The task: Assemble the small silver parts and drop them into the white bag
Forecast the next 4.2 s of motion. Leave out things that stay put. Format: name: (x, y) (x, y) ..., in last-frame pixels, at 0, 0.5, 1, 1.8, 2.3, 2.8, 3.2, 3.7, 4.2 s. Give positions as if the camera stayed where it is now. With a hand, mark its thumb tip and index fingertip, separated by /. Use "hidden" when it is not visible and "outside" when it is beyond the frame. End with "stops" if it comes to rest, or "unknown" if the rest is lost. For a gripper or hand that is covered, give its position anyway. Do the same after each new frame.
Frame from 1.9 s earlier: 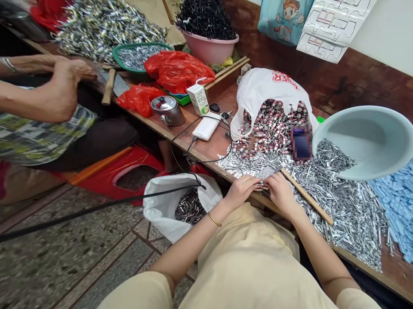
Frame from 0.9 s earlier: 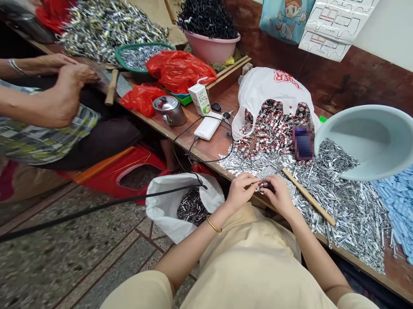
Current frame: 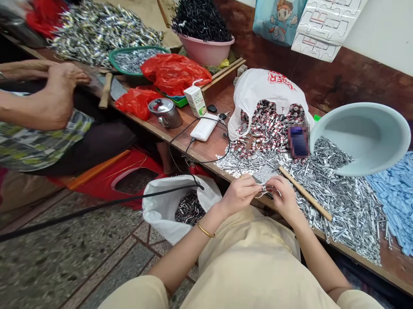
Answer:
small red-and-silver metal assembly: (263, 187) (264, 190) (249, 178) stops
small silver metal pin: hidden hidden hidden (265, 175) (250, 174) (248, 173) hidden hidden hidden
left hand: (260, 190)/(266, 191) (261, 189)/(265, 189) (250, 178)/(248, 180) (246, 177)/(245, 178) (245, 177)/(244, 179) (244, 176)/(243, 179) (246, 176)/(243, 179) stops
right hand: (273, 189)/(265, 190) (269, 190)/(264, 191) (315, 176)/(312, 177) (266, 176)/(266, 175) (250, 174)/(249, 176) (250, 175)/(246, 175) (249, 176)/(249, 169) (276, 177)/(278, 175) (293, 180)/(295, 182)

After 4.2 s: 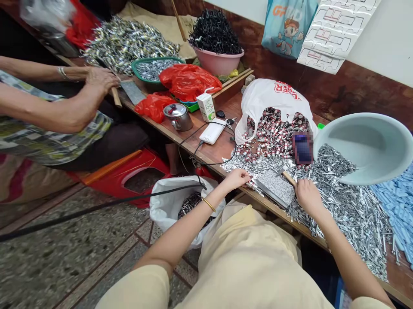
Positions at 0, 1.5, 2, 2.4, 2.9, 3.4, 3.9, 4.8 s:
wooden-handled hammer: (303, 192) (291, 200) (289, 199) (297, 206) (299, 201) stops
small red-and-silver metal assembly: (252, 182) (250, 183) (252, 181) (253, 185) (199, 196) hidden hidden hidden
small red-and-silver metal assembly: hidden hidden hidden hidden hidden hidden (254, 157) (265, 186)
left hand: (252, 180)/(249, 182) (250, 180)/(252, 182) (250, 181)/(253, 178) (248, 183)/(252, 181) (203, 197)/(206, 193) (257, 157)/(254, 155) (260, 159)/(257, 154) (263, 186)/(265, 186)
right hand: (296, 185)/(298, 187) (278, 195)/(268, 181) (277, 194)/(268, 180) (287, 197)/(280, 184) (314, 206)/(314, 192) (335, 194)/(329, 192) (322, 180)/(321, 183) (272, 185)/(266, 185)

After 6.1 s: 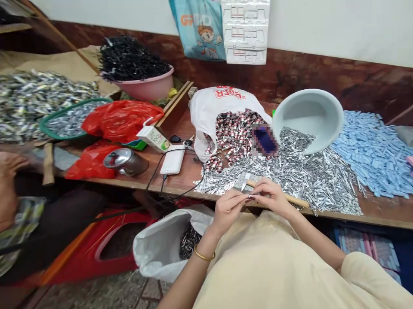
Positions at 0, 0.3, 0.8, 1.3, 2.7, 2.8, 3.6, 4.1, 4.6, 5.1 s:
small red-and-silver metal assembly: (250, 197) (251, 200) (241, 198) (232, 195) stops
small silver metal pin: hidden hidden hidden (268, 167) (229, 185) (228, 186) hidden hidden hidden hidden
left hand: (246, 199)/(252, 197) (249, 201)/(252, 199) (238, 196)/(239, 197) (229, 193)/(229, 193) (231, 194)/(227, 197) (231, 194)/(227, 198) (230, 194)/(227, 197) stops
right hand: (252, 197)/(250, 196) (254, 200)/(254, 199) (271, 166)/(269, 168) (269, 169)/(271, 170) (232, 186)/(232, 190) (231, 187)/(231, 191) (230, 190)/(228, 192) (235, 188)/(236, 188) (241, 185)/(240, 186) (231, 183)/(230, 180)

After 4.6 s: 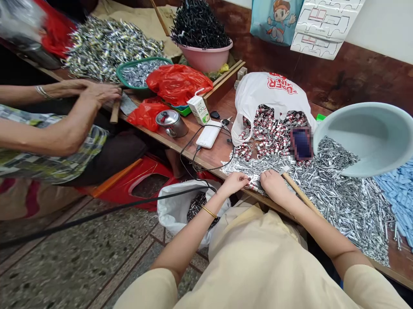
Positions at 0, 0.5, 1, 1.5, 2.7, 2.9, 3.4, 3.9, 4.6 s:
wooden-handled hammer: (306, 200) (306, 200) (306, 200) (306, 200) (306, 195) (313, 195) (292, 200) (292, 202) (298, 209)
left hand: (249, 181)/(247, 184) (250, 182)/(248, 185) (250, 182)/(247, 185) (250, 181)/(247, 185) (249, 182)/(248, 185) (249, 182)/(248, 185) (249, 182)/(248, 185) (249, 182)/(249, 186) (250, 185)/(255, 180)
right hand: (265, 180)/(263, 180) (261, 176)/(258, 172) (254, 180)/(252, 182) (255, 180)/(251, 181) (290, 184)/(293, 184) (296, 184)/(295, 185) (278, 192)/(266, 180) (276, 195)/(264, 182) (279, 195)/(268, 179)

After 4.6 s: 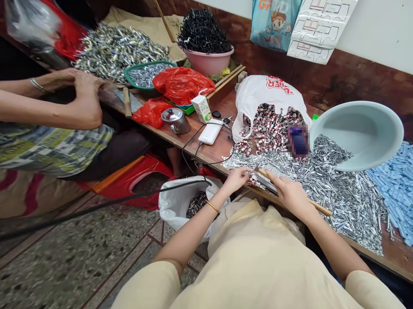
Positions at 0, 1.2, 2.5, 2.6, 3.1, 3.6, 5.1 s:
wooden-handled hammer: (292, 192) (298, 189) (300, 186) stops
left hand: (249, 178)/(253, 174) (247, 176)/(250, 174) (244, 177)/(246, 175) (244, 177)/(248, 176) (246, 177)/(250, 176) (247, 177)/(250, 175) (256, 173)/(258, 174)
right hand: (276, 185)/(265, 171) (282, 181)/(273, 169) (256, 173)/(253, 175) (256, 175)/(252, 177) (257, 176)/(253, 179) (258, 177)/(254, 178) (262, 178)/(260, 175)

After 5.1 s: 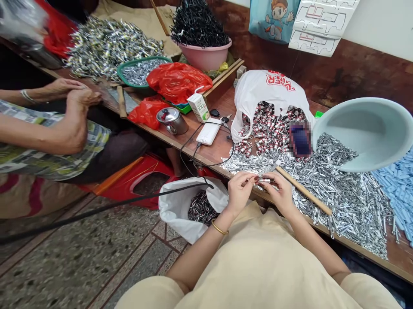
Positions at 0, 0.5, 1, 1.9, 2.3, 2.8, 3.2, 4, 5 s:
small red-and-silver metal assembly: (259, 180) (262, 182) (264, 183) (251, 183) (250, 178) (251, 179) (251, 178) (252, 180) (254, 181)
small silver metal pin: hidden hidden hidden hidden (284, 172) (256, 174) (252, 174) hidden hidden
left hand: (256, 177)/(259, 178) (259, 179)/(261, 180) (263, 184)/(264, 184) (252, 181)/(250, 182) (250, 175)/(247, 176) (252, 175)/(249, 176) stops
right hand: (263, 182)/(261, 179) (268, 183)/(265, 180) (270, 186)/(267, 185) (319, 173)/(317, 174) (284, 176)/(284, 173) (256, 174)/(257, 175) (254, 174)/(252, 176) (255, 174)/(251, 167) (288, 179)/(286, 177)

